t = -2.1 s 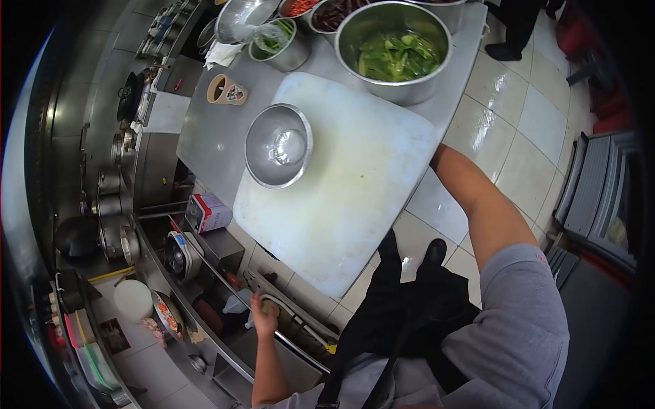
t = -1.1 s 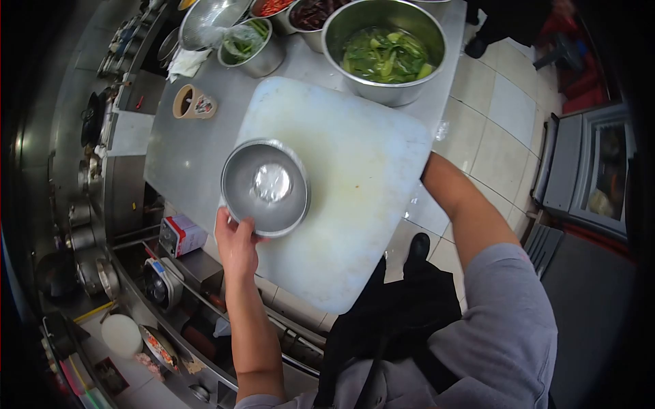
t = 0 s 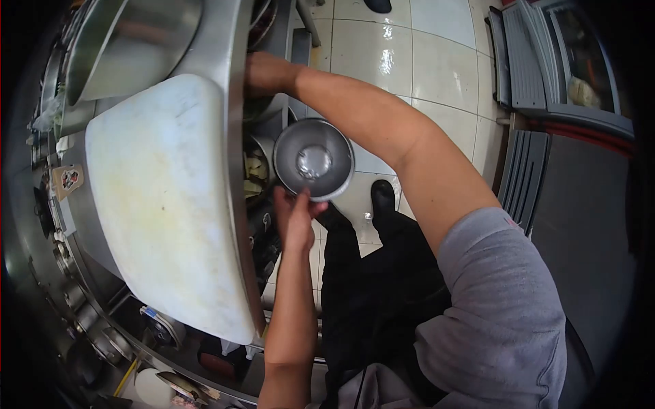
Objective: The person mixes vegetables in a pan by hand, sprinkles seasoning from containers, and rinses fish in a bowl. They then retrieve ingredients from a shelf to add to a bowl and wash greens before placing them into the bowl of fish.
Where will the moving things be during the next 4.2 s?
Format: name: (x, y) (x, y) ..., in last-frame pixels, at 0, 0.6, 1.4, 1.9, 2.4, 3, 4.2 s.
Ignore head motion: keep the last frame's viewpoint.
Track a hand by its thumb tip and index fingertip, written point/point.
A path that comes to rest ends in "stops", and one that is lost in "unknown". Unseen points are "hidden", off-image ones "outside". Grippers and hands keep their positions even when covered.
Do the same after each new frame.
small steel mixing bowl: (313, 160) (304, 137) (328, 143) (312, 298) (158, 279) (146, 281) (167, 329)
handful of green lettuce leaves: hidden (244, 100) (329, 146) (310, 309) (150, 284) (146, 281) (166, 328)
steel bowl of cut eggplant: (255, 171) (255, 171) (255, 171) (255, 171) hidden hidden outside
left hand: (306, 186)/(300, 184) (301, 157)/(293, 158) (317, 165)/(309, 159) (260, 324)/(248, 313) (148, 312)/(143, 308) (176, 343)/(175, 334) (172, 357)/(173, 355)
right hand: (245, 83)/(229, 81) (254, 80)/(225, 74) (342, 125)/(311, 122) (358, 120)/(349, 113) (239, 181)/(229, 156) (273, 162)/(277, 154) outside

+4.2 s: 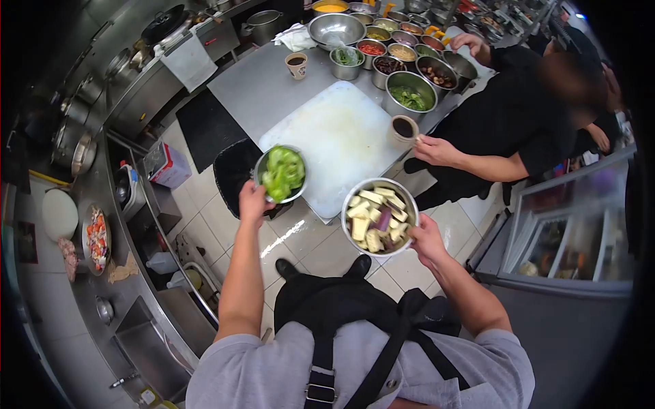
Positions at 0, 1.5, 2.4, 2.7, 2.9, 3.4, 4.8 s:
small steel mixing bowl: (280, 174) (150, 344) (153, 369) (152, 359) (153, 362) (153, 366) (163, 355)
handful of green lettuce leaves: (281, 173) (150, 344) (153, 370) (146, 360) (147, 360) (147, 361) (163, 355)
steel bowl of cut eggplant: (380, 217) (135, 163) hidden hidden hidden hidden hidden
left hand: (263, 184)/(263, 184) (153, 356)/(149, 358) (157, 376)/(156, 377) (143, 370)/(140, 375) (149, 360)/(138, 361) (142, 361)/(141, 365) (137, 380)/(136, 378)
right hand: (406, 228)/(407, 220) (137, 224)/(141, 224) (142, 366)/(137, 362) (140, 357)/(149, 356) (141, 356)/(150, 352) (143, 359)/(152, 359) (152, 350)/(159, 350)

